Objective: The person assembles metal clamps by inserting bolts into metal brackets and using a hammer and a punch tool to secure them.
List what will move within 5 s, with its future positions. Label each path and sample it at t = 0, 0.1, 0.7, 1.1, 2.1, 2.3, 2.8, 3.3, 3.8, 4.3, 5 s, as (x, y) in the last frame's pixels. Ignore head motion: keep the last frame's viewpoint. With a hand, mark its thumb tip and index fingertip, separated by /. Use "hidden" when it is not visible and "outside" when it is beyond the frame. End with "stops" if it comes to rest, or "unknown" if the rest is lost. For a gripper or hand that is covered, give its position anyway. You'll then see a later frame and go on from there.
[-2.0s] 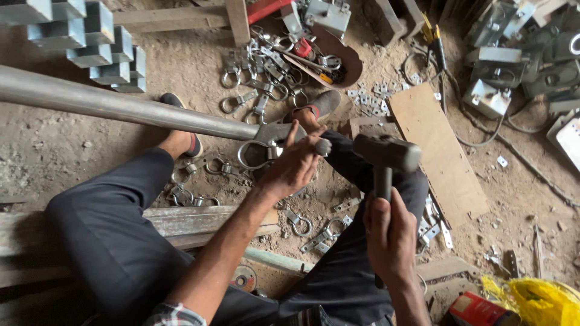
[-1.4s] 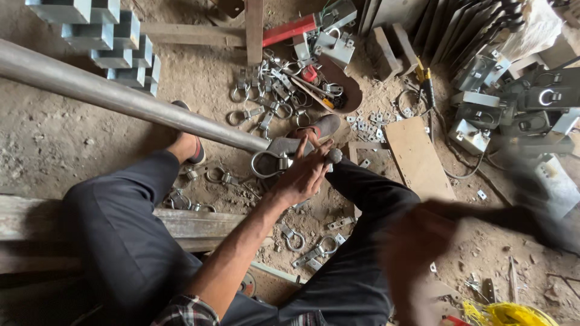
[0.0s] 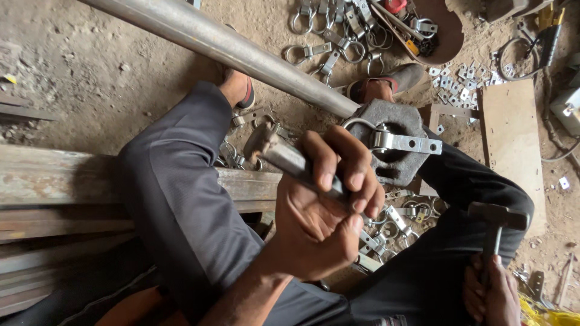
steel punch with mushroomed head: (299, 165) (292, 167) (293, 218) (294, 222) (293, 243) (298, 249) (317, 255) (323, 253) (323, 248) (299, 211) (295, 186)
left hand: (361, 221)/(325, 192) (359, 223)/(323, 194) (362, 217)/(332, 214) (365, 228)/(332, 221) (375, 214)/(331, 228) (378, 211)/(341, 235) (382, 231)/(356, 227) (394, 221)/(361, 229) (388, 216)/(360, 227) (364, 190)/(344, 191) (362, 185)/(333, 190)
right hand: (498, 258)/(477, 265) (498, 257)/(477, 265) (502, 258)/(483, 267) (504, 259)/(484, 267) (505, 250)/(484, 262) (504, 249)/(481, 262) (504, 253)/(482, 265) (503, 250)/(480, 262) stops

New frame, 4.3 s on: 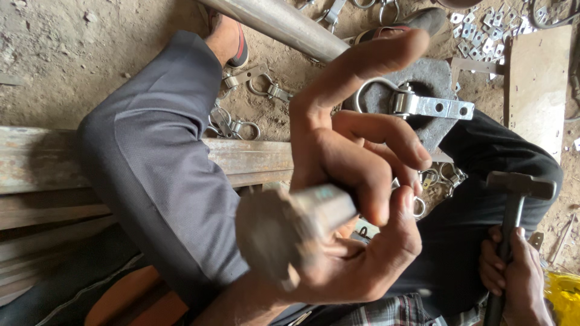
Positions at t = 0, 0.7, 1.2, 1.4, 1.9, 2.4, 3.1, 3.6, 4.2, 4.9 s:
small steel sledge hammer: (511, 219) (512, 219) (516, 219) (515, 219) (516, 220) (517, 221) (494, 191) (444, 126) (456, 120) (456, 120)
steel punch with mushroomed head: (319, 213) (314, 177) (310, 168) (303, 152) (302, 142) (302, 144) (315, 146) (328, 194) (374, 238) (378, 230)
left hand: (418, 188)/(387, 189) (414, 179)/(372, 187) (422, 178)/(369, 181) (418, 177)/(366, 161) (425, 184)/(354, 157) (422, 181)/(355, 160) (406, 181)/(373, 150) (412, 190)/(375, 193) (416, 251)/(387, 265) (418, 240)/(405, 237)
right hand: (520, 227)/(492, 238) (521, 227)/(494, 239) (525, 228)/(497, 239) (523, 227)/(496, 239) (525, 229)/(497, 240) (524, 230)/(496, 241) (479, 213)/(470, 209) (427, 151)/(457, 140) (477, 207)/(491, 204) (436, 237)/(462, 219)

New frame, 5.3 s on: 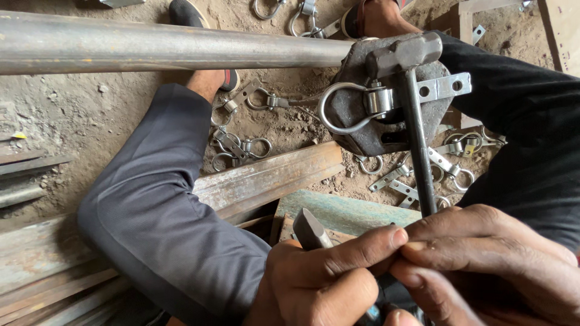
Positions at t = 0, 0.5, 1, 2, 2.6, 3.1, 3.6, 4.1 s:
small steel sledge hammer: (413, 113) (413, 113) (413, 113) (413, 113) (413, 113) (413, 113) (413, 113) (463, 133)
steel punch with mushroomed head: (339, 270) (338, 271) (339, 272) (340, 270) (342, 271) (342, 269) (297, 229) (319, 146)
left hand: (369, 259)/(368, 262) (373, 255)/(372, 259) (383, 278)/(377, 276) (397, 289)/(381, 286) (396, 288)/(383, 289) (391, 269)/(382, 264) (304, 195)/(282, 195) (340, 149)/(339, 134)
right hand: (404, 265)/(418, 242) (402, 278)/(415, 242) (397, 286)/(418, 246) (402, 288)/(420, 246) (404, 282)/(415, 246) (404, 276)/(414, 236) (393, 176)/(419, 152) (431, 179)/(424, 166)

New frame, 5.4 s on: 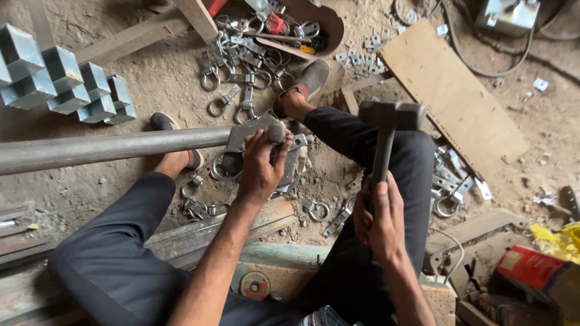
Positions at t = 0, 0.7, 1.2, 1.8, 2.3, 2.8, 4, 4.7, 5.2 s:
small steel sledge hammer: (382, 156) (327, 155) (382, 188) (379, 181) (378, 182) (353, 180) (319, 180) (336, 169) (326, 160)
steel punch with mushroomed head: (275, 140) (288, 134) (286, 141) (283, 143) (281, 142) (288, 143) (296, 146) (301, 112) (312, 125)
left hand: (290, 143)/(289, 137) (300, 141)/(299, 134) (297, 147)/(295, 142) (299, 154)/(291, 144) (294, 148)/(292, 143) (300, 153)/(299, 144) (303, 154)/(298, 144) (304, 140)/(305, 128) (311, 142)/(312, 127)
right hand: (381, 182)/(365, 190) (332, 187)/(334, 197) (384, 215)/(374, 224) (380, 209)/(368, 214) (381, 208)/(367, 215) (356, 213)/(358, 216) (326, 211)/(338, 196) (348, 211)/(354, 189) (345, 186)/(349, 193)

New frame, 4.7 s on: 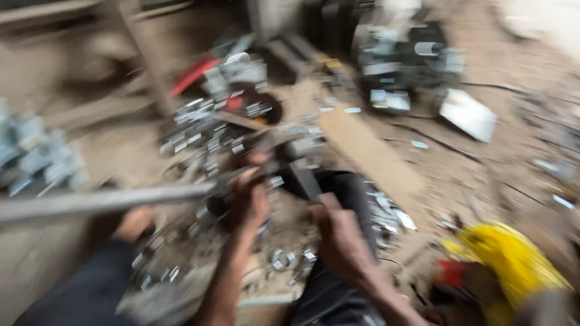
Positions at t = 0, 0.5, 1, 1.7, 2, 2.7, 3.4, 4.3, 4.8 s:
small steel sledge hammer: (306, 179) (304, 172) (321, 182) (371, 204) (361, 199) (338, 169) (352, 205) (358, 203) (352, 200)
steel punch with mushroomed head: (261, 156) (271, 166) (266, 163) (241, 172) (247, 171) (262, 170) (243, 162) (237, 165) (250, 162)
left hand: (266, 179)/(266, 169) (272, 180)/(271, 168) (266, 177)/(264, 169) (256, 171)/(253, 169) (260, 171)/(257, 167) (269, 175)/(261, 169) (257, 170)/(250, 172) (254, 170)/(251, 167) (261, 172)/(253, 167)
right hand: (317, 218)/(318, 203) (311, 201)/(314, 208) (329, 212)/(330, 225) (377, 221)/(366, 235) (370, 217)/(363, 232) (343, 204)/(344, 214) (358, 222)/(353, 241) (366, 217)/(358, 235) (360, 217)/(354, 235)

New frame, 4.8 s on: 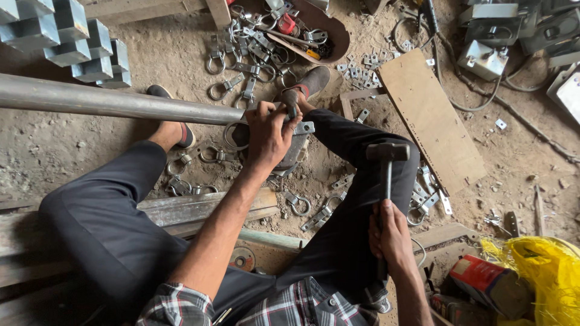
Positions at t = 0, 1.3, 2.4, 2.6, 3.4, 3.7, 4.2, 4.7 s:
small steel sledge hammer: (386, 181) (374, 187) (366, 186) (367, 186) (358, 176) (407, 117) (359, 139) (380, 176)
steel punch with mushroomed head: (291, 105) (286, 107) (278, 106) (274, 102) (296, 107) (299, 112) (292, 99) (284, 101)
right hand: (389, 202)/(375, 216) (373, 207)/(361, 222) (367, 201)/(356, 214) (368, 201)/(357, 216) (356, 196)/(350, 213) (394, 168)/(385, 178) (359, 168)/(348, 185) (383, 194)/(368, 207)

